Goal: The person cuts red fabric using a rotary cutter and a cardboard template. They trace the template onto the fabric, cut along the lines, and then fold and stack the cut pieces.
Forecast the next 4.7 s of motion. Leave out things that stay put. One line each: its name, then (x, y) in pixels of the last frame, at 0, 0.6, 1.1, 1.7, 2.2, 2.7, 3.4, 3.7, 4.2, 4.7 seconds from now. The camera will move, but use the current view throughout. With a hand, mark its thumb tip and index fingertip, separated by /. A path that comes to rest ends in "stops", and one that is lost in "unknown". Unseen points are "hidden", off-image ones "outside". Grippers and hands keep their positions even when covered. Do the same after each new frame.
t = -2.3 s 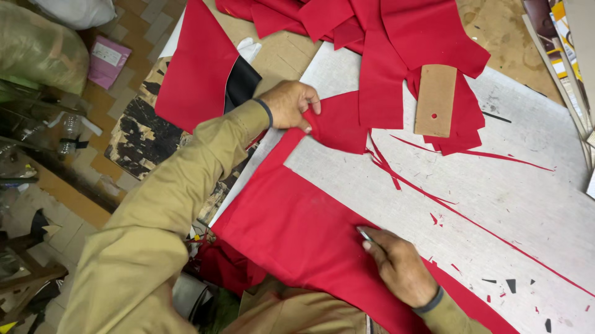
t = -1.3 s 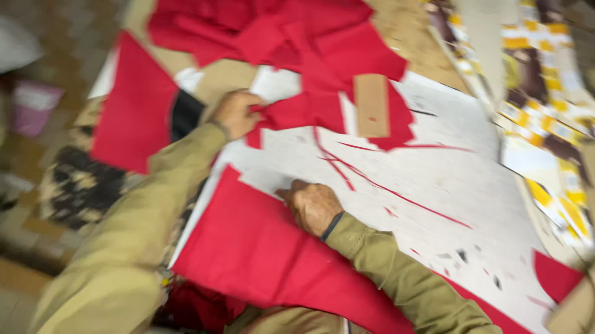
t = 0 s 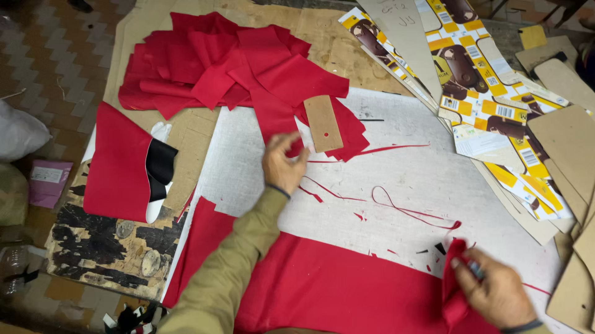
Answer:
light blue utility knife: (475, 269) (431, 316) (449, 236) (337, 109) (411, 132) (346, 120) (354, 176) (351, 174) (359, 189) (360, 168)
rectangular cardboard template with a hole: (323, 123) (323, 123) (323, 123) (318, 108) (403, 113) (408, 122) stops
red fabric scrap with thin trailing strip: (456, 283) (420, 278) (377, 232) stops
small stack of red fabric rectangles: (346, 132) (346, 132) (346, 132) (314, 124) (333, 112) (327, 118) (334, 171) (334, 170) (343, 175) (342, 172)
cut red fabric rectangle: (274, 113) (269, 113) (242, 81) stops
left hand: (308, 149)/(300, 132) (251, 18)/(238, 11) (209, 46)/(194, 30) (307, 137)/(300, 119) (335, 116)/(291, 107) (330, 123)/(304, 116) (331, 187)/(320, 166) (340, 194)/(331, 168) (337, 189)/(327, 169) (336, 186)/(333, 164)
right hand: (457, 268)/(465, 259) (415, 301)/(432, 310) (412, 234)/(441, 215) (320, 125)/(341, 113) (386, 130)/(399, 125) (332, 135)/(341, 133) (339, 177)/(358, 166) (335, 180)/(353, 170) (365, 186)/(361, 171) (338, 169)/(361, 159)

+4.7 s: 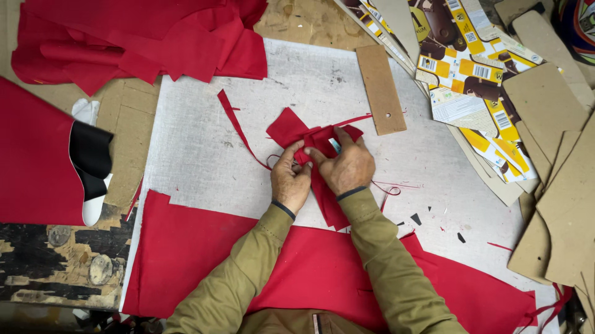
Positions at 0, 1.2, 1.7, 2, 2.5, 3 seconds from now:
light blue utility knife: (335, 145) (340, 155) (392, 183) (437, 242) (504, 209) (504, 209)
red fabric scrap with thin trailing strip: (416, 255) (416, 255) (416, 255) (416, 255) (416, 255) (493, 260)
small stack of red fabric rectangles: (316, 150) (319, 157) (324, 135) (185, 15) (226, 48) (226, 48)
left hand: (310, 166)/(304, 141) (306, 147)/(291, 141) (320, 127)/(281, 99) (159, 3)/outside (231, 247)/(233, 202) (232, 246)/(233, 217)
right hand: (312, 148)/(335, 135) (322, 157)/(336, 135) (372, 183)/(380, 171) (420, 234)/(432, 221) (418, 283)/(439, 232) (508, 263)/(505, 250)

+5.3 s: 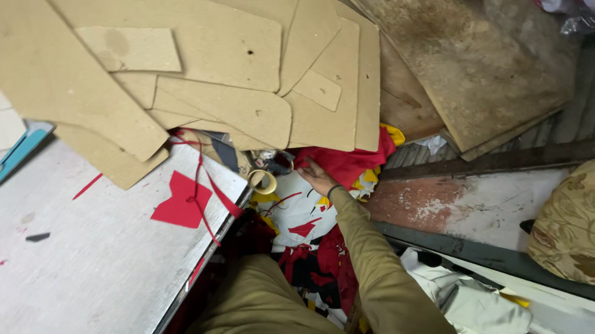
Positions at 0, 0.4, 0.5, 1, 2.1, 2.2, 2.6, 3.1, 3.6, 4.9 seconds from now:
large red fabric sheet: hidden hidden hidden hidden hidden outside outside outside (108, 291) (132, 305)
right hand: (300, 161)/(308, 160) (365, 151)/(370, 146) (342, 151)/(349, 143) (337, 140)/(347, 137) outside outside outside (155, 229)/(158, 187) (268, 212)/(270, 190) (208, 201)/(226, 174)

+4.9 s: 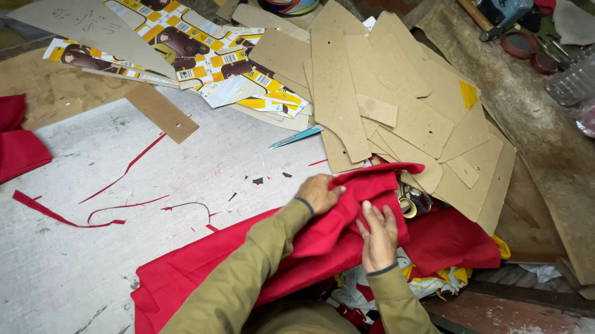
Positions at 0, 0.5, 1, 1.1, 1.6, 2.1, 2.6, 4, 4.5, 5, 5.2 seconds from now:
rectangular cardboard template with a hole: (162, 112) (162, 112) (162, 112) (162, 112) (162, 112) (162, 112) (162, 112) (162, 112) (162, 112) (144, 120) (179, 195)
large red fabric sheet: (297, 246) (374, 269) (419, 280) (356, 290) (189, 247) (186, 251) (189, 252) stops
left hand: (345, 188)/(339, 182) (343, 227)/(366, 215) (261, 259)/(288, 239) (181, 279)/(208, 252) outside/(3, 287) outside outside (154, 240)/(145, 222) (186, 185)/(185, 174) (170, 208)/(146, 188) (175, 230)/(142, 201)
right hand: (371, 208)/(380, 200) (450, 282)/(461, 255) outside outside (323, 185)/(337, 152) (316, 224)/(326, 206) (236, 236)/(232, 198) (235, 157)/(233, 137) (205, 137)/(204, 122) (191, 149)/(176, 127) (229, 194)/(205, 180)

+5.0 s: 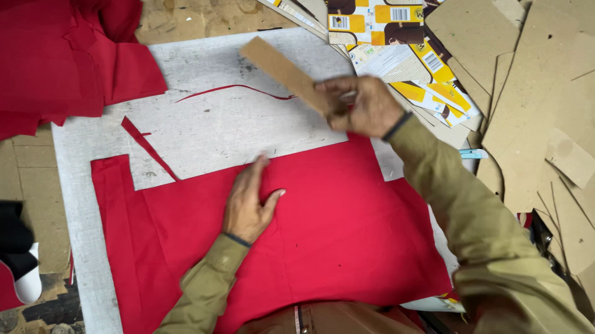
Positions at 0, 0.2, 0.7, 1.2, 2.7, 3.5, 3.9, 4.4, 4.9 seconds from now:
light blue utility knife: (470, 154) (470, 154) (470, 154) (470, 154) (357, 147) (281, 180) (286, 217) (340, 191) (422, 164)
rectangular cardboard template with a hole: (293, 80) (307, 189) (323, 167) stops
left hand: (283, 190)/(263, 159) (283, 217)/(258, 175) (298, 194)/(297, 173) (298, 194)/(299, 174) (302, 203)/(312, 184) (302, 164)/(336, 160) (306, 166)/(339, 164) (314, 165)/(332, 162) (306, 169)/(332, 156)
right hand: (327, 128)/(316, 93) (349, 194)/(331, 172) (366, 175)/(367, 166) (367, 174)/(369, 169) (327, 169)/(312, 156) (280, 181)/(281, 169) (287, 210)/(283, 194) (306, 208)/(286, 199) (424, 171)/(422, 159)

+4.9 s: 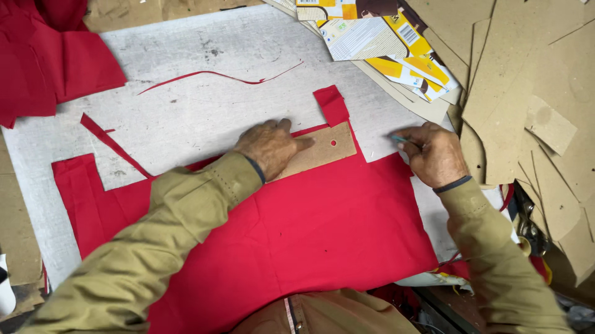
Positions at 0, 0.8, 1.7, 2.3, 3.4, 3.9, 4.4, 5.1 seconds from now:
light blue utility knife: (402, 140) (399, 115) (301, 230) (266, 203) (272, 196) (190, 180) (138, 152) (205, 209)
rectangular cardboard template with a hole: (311, 151) (276, 219) (243, 224) (163, 202) (155, 209) (112, 220) stops
cut red fabric strip: hidden (343, 111) (24, 97) stops
left hand: (284, 153)/(310, 138) (264, 220)/(239, 171) (119, 171)/(84, 154) (166, 217)/(152, 195) (191, 218)/(196, 196) (209, 206)/(207, 190) (208, 209)/(206, 194) (192, 174)/(190, 167)
right hand: (404, 147)/(401, 135) (373, 113)/(383, 109) (279, 235)/(271, 207) (240, 195)/(235, 179) (253, 183)/(249, 176) (208, 175)/(182, 179) (169, 196)/(153, 203) (177, 220)/(160, 218)

